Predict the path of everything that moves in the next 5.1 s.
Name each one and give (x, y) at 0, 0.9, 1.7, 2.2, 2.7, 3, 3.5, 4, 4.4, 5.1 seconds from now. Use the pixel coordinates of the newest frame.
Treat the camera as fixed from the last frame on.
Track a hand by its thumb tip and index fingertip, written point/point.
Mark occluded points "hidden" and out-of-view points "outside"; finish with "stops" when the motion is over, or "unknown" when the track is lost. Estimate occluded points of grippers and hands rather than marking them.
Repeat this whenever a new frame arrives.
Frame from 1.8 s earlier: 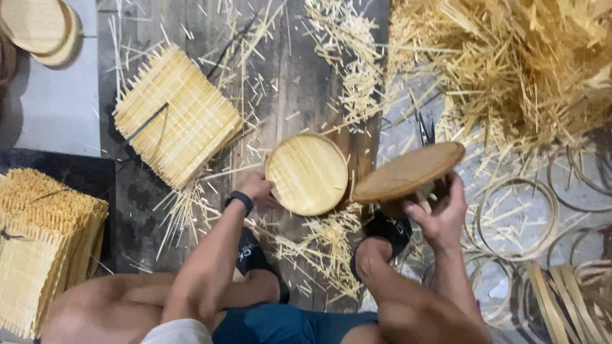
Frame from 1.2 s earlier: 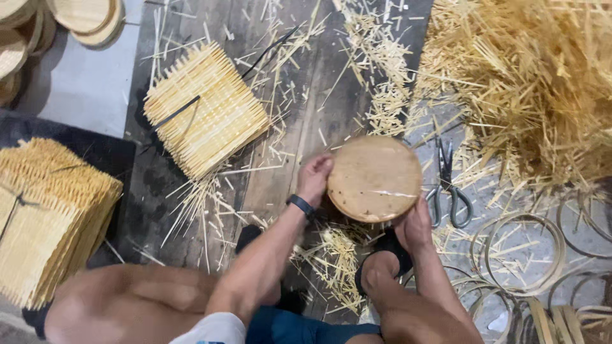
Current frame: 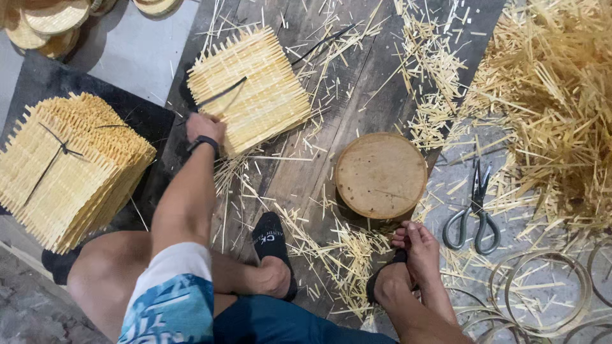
woven bamboo mat: (249, 89) (385, 181) stops
thin bamboo hoop: (548, 291) (548, 291) (559, 321) (611, 285) outside (391, 314) (400, 340) (402, 237) (395, 178) (384, 180)
left hand: (224, 121)/(220, 118) (333, 169)/(325, 155) (305, 151)/(291, 134) (468, 250)/(486, 215) (413, 173)/(410, 220) (407, 186)/(401, 218) (404, 168)/(385, 221) (368, 136)/(368, 156) (339, 119)/(344, 130) (346, 154)/(344, 149)
right hand: (412, 224)/(404, 224) (417, 198)/(428, 190) (510, 307)/(512, 308) outside (446, 248)/(448, 222) (427, 227)/(439, 213) (399, 228)/(410, 225) (505, 195)/(476, 208) (467, 193)/(459, 187) (430, 189)/(434, 185)

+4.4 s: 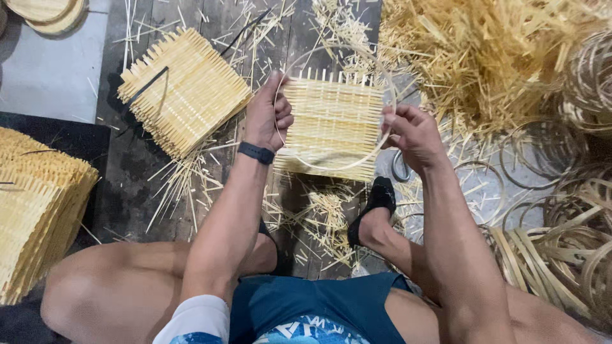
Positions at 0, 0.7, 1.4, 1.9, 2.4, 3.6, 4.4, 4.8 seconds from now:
woven bamboo mat: (329, 125) (329, 125) (329, 125) (331, 133) (342, 126) (333, 139) stops
thin bamboo hoop: (335, 108) (329, 129) (330, 135) (333, 140) (342, 129) hidden hidden hidden
dark metal scissors: (401, 166) (401, 166) (401, 166) (401, 166) (401, 166) (406, 148) (396, 160) (377, 152)
left hand: (276, 79)/(284, 88) (291, 122)/(288, 118) (293, 126)/(290, 122) (302, 118)/(297, 110) (329, 105)/(331, 105) (319, 183)/(318, 151) (336, 168)/(345, 130) (346, 166)/(324, 122)
right hand: (391, 113)/(385, 113) (368, 133)/(370, 130) (363, 138)/(369, 135) (337, 153)/(350, 133) (305, 182)/(310, 150) (406, 170)/(422, 160) (391, 170)/(406, 158) (387, 160)/(396, 152)

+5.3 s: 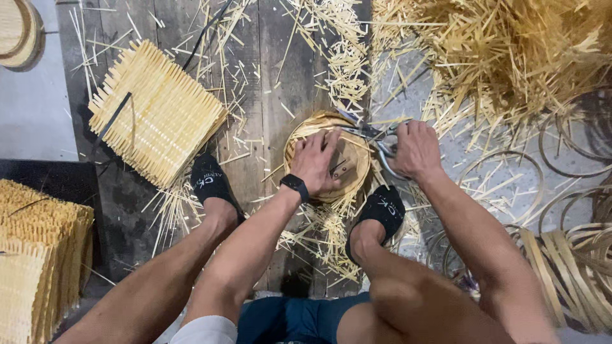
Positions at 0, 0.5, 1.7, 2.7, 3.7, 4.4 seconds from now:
dark metal scissors: (374, 137) (385, 137) (392, 134) (374, 131) (373, 135) (445, 134)
left hand: (338, 185)/(334, 127) (352, 169)/(332, 124) (349, 178)/(339, 138) (350, 172)/(330, 129) (314, 190)/(351, 166) (313, 118)/(305, 120)
right hand: (396, 151)/(410, 135) (398, 146)/(408, 134) (394, 146)/(411, 130) (388, 148)/(407, 131) (396, 151)/(405, 139) (430, 163)/(470, 140)

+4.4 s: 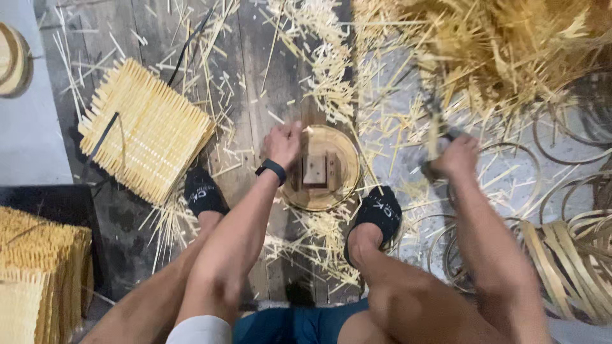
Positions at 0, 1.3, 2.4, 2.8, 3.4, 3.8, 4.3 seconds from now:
round wooden mold with block handle: (319, 168) (326, 171) (332, 154) (344, 174) (388, 175) (337, 159) (302, 153)
woven bamboo mat: (319, 168) (324, 171) (317, 143) (310, 140) (254, 24) outside outside
left hand: (302, 123)/(295, 125) (289, 157)/(292, 155) (304, 179)/(301, 153) (284, 130)/(286, 136) (263, 101)/(261, 98) (301, 142)/(302, 137) (188, 156)/(169, 138)
right hand: (425, 159)/(463, 132) (362, 168)/(360, 171) (344, 172)/(362, 144) (363, 187)/(361, 148) (408, 190)/(399, 163) (381, 153)/(359, 148) (343, 176)/(339, 176)

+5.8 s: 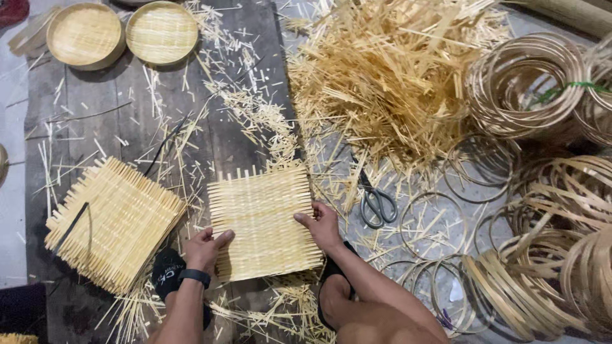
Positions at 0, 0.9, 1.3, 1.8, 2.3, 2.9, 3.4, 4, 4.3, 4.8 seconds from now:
thin bamboo hoop: hidden hidden hidden (496, 307) (513, 239) (370, 191) (330, 288) (317, 294) (279, 202) (282, 230)
bundle of bamboo hoops: (512, 294) (512, 294) (521, 312) (495, 317) (462, 280) stops
left hand: (232, 233)/(226, 230) (192, 221)/(177, 216) (190, 217)/(185, 212) (195, 209)/(191, 203) (209, 205)/(206, 196) (269, 165)/(299, 159) (267, 201)/(285, 232) (256, 199)/(276, 233) (195, 185)/(215, 189) (216, 180)/(224, 199)
right hand: (298, 212)/(303, 203) (417, 250)/(440, 236) (464, 261)/(471, 256) (420, 308)/(415, 302) (528, 252)/(526, 249) (475, 139)/(457, 165) (276, 252)/(273, 238) (273, 241)/(278, 232) (354, 161)/(332, 168) (330, 172)/(316, 187)

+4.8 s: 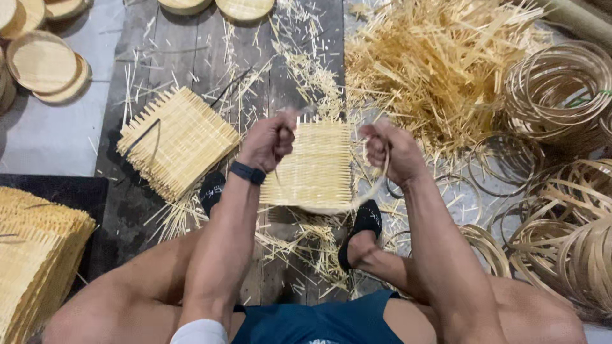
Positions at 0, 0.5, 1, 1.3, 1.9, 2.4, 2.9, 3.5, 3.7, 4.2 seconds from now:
woven bamboo mat: (308, 163) (308, 163) (308, 163) (308, 163) (308, 163) (308, 163) (315, 162) (316, 165) (312, 171) (307, 176)
thin bamboo hoop: (332, 164) (312, 120) (312, 164) (306, 172) (307, 171) (307, 174) (315, 172) (312, 175) (310, 178) (306, 181)
left hand: (287, 112)/(291, 129) (255, 119)/(259, 133) (270, 151)/(269, 151) (273, 169)/(267, 167) (276, 169)/(270, 169) (277, 169)/(273, 170) (306, 138)/(306, 138) (306, 136)/(306, 139) (306, 135)/(305, 139) (307, 138)/(298, 149)
right hand: (384, 120)/(367, 134) (370, 138)/(363, 156) (346, 155)/(348, 152) (341, 168)/(344, 164) (341, 166)/(346, 163) (341, 162)/(344, 161) (289, 212)/(291, 180) (303, 182)/(301, 171) (318, 141)/(317, 138) (323, 140)/(323, 153)

